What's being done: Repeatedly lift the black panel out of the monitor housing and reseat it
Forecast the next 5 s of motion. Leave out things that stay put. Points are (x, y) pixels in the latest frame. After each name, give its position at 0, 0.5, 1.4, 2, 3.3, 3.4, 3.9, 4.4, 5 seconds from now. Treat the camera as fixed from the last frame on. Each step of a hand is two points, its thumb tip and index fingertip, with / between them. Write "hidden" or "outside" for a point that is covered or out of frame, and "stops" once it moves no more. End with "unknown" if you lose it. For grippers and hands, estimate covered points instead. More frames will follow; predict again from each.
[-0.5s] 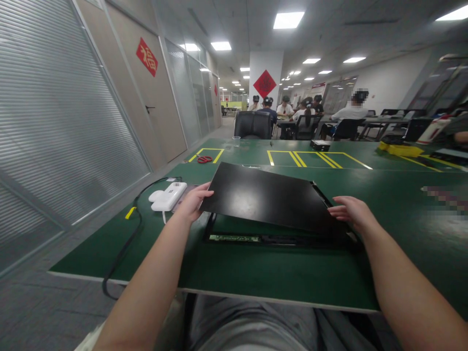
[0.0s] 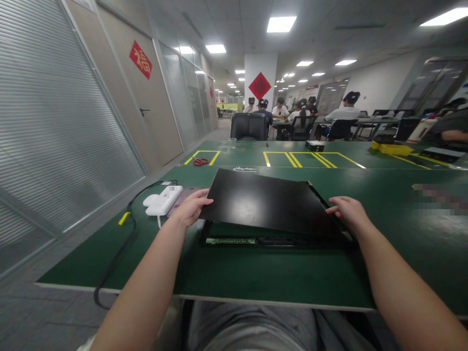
flat black display panel: (266, 201) (268, 203) (269, 206) (269, 206) (271, 206) stops
left hand: (214, 203)/(214, 192) (219, 207)/(214, 196) (222, 215)/(219, 206) (223, 216)/(220, 206) (220, 206)/(220, 200) (220, 208)/(220, 202) (216, 211)/(219, 210) (217, 212)/(219, 211) (215, 210)/(215, 201)

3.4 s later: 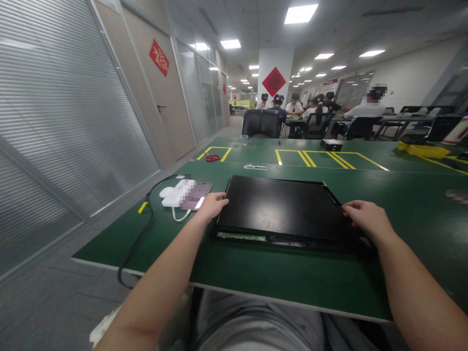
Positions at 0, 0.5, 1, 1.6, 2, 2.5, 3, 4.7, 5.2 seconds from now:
left hand: (230, 204)/(231, 198) (227, 206)/(229, 206) (228, 207)/(229, 206) (226, 205)/(225, 197) (221, 205)/(223, 203) (220, 204)/(227, 204) (227, 195)/(226, 186) (232, 189)/(233, 187) (236, 195)/(236, 185)

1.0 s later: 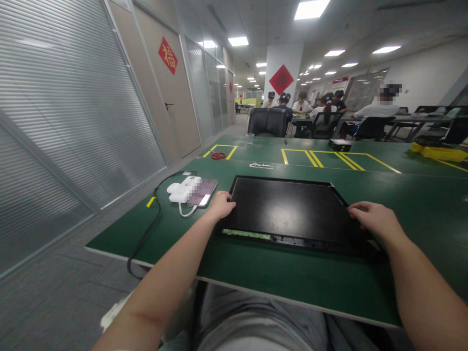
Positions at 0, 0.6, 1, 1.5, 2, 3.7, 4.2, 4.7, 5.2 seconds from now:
flat black display panel: (290, 207) (289, 206) (290, 208) (290, 206) (291, 203) (291, 203) (291, 201) (292, 193) (303, 188)
left hand: (233, 205)/(234, 204) (231, 203)/(231, 194) (226, 202)/(228, 201) (225, 201)/(232, 202) (233, 193)/(231, 184) (238, 187)/(239, 185) (242, 193)/(242, 183) (239, 190)/(240, 177) (235, 186)/(238, 179)

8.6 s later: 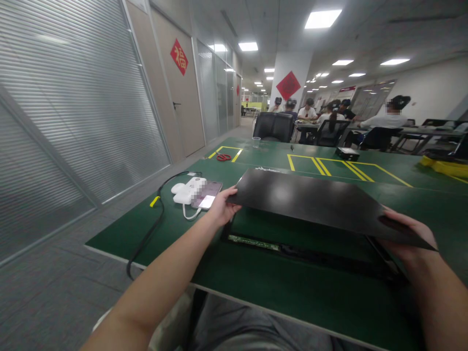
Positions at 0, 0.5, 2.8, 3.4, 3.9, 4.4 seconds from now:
flat black display panel: (311, 199) (290, 198) (296, 212) (293, 210) (297, 215) (296, 215)
left hand: (237, 191)/(240, 186) (225, 187)/(233, 174) (241, 211)/(242, 194) (235, 207)/(235, 191) (249, 212)/(243, 199) (247, 215)/(246, 194)
right hand: (380, 216)/(372, 203) (363, 218)/(358, 209) (369, 221)/(371, 216) (367, 221)/(365, 215) unknown

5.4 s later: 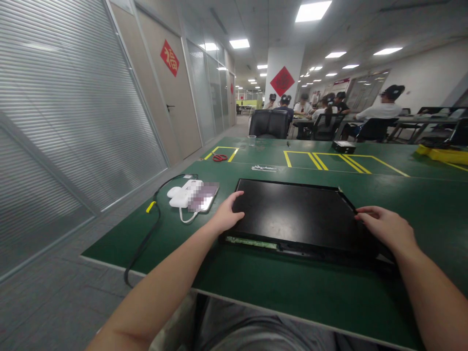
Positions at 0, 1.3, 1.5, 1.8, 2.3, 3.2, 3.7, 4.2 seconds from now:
left hand: (242, 216)/(245, 193) (244, 219)/(250, 206) (246, 218)/(251, 206) (244, 216)/(247, 204) (236, 211)/(238, 202) (255, 240)/(263, 223) (255, 239)/(264, 224) (236, 212)/(239, 203)

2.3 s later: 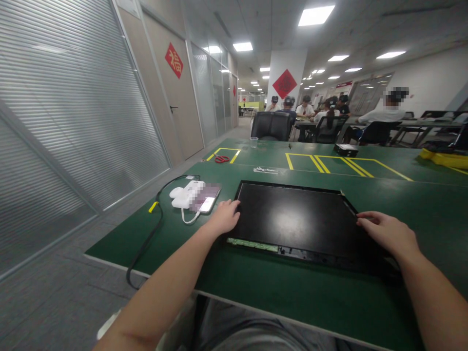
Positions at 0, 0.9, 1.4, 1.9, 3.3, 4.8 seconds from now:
left hand: (238, 213)/(240, 204) (256, 243)/(265, 225) (257, 242)/(266, 227) (238, 213)/(241, 205) (240, 202)/(237, 192) (251, 209)/(246, 201)
right hand: (360, 218)/(358, 220) (359, 218)/(358, 219) (359, 219)/(358, 220) (369, 218)/(367, 219) (367, 221)/(364, 222) (362, 222)/(359, 223)

